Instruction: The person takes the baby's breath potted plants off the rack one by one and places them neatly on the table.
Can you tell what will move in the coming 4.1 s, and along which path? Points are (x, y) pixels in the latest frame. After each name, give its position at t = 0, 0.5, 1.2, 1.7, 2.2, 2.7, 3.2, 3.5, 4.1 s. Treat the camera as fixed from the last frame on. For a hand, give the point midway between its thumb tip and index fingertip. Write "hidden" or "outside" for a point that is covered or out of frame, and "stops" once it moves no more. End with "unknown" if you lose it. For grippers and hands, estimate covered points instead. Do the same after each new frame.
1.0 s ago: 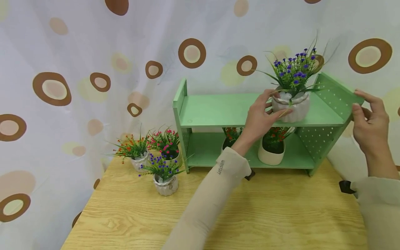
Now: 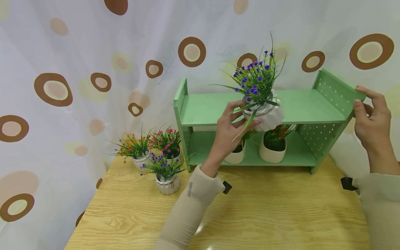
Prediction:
purple-flowered plant in ribbed white pot: (262, 102) (251, 112) (230, 124) (207, 131) (178, 142) (152, 151) (130, 159) (124, 163) (125, 167)
left hand: (256, 115) (245, 127) (225, 135) (204, 142) (178, 153) (155, 161) (132, 169) (127, 170) (128, 174)

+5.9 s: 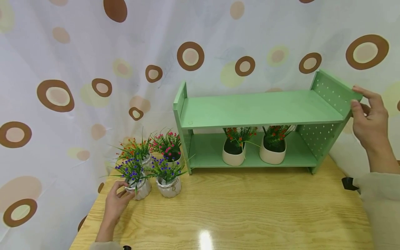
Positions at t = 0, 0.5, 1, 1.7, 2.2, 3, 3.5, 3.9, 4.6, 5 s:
orange-flowered plant in cream oval pot: (234, 147) (234, 147) (234, 147) (235, 148) (235, 147) (233, 151) (229, 158) (226, 166) (225, 176) (223, 182)
left hand: (139, 187) (135, 179) (185, 162) (237, 149) (236, 150) (232, 156) (227, 164) (224, 172) (222, 181) (221, 185)

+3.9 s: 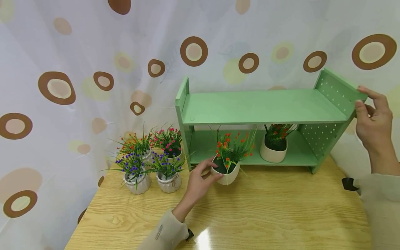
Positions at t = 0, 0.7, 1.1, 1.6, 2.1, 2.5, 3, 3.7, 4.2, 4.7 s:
orange-flowered plant in cream oval pot: (227, 163) (225, 173) (224, 179) (220, 182) stops
left hand: (224, 169) (222, 178) (221, 182) (217, 183) (217, 183) (217, 182) (211, 162) (191, 105) stops

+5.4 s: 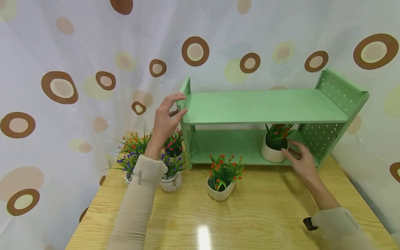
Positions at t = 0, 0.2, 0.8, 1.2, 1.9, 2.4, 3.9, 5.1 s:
orange-flowered plant in cream oval pot: (276, 143) (276, 143) (275, 143) (275, 144) (270, 154) (267, 164) (266, 180) (267, 180)
right hand: (287, 144) (283, 145) (282, 149) (283, 151) (279, 163) (278, 173) (276, 187) (275, 189)

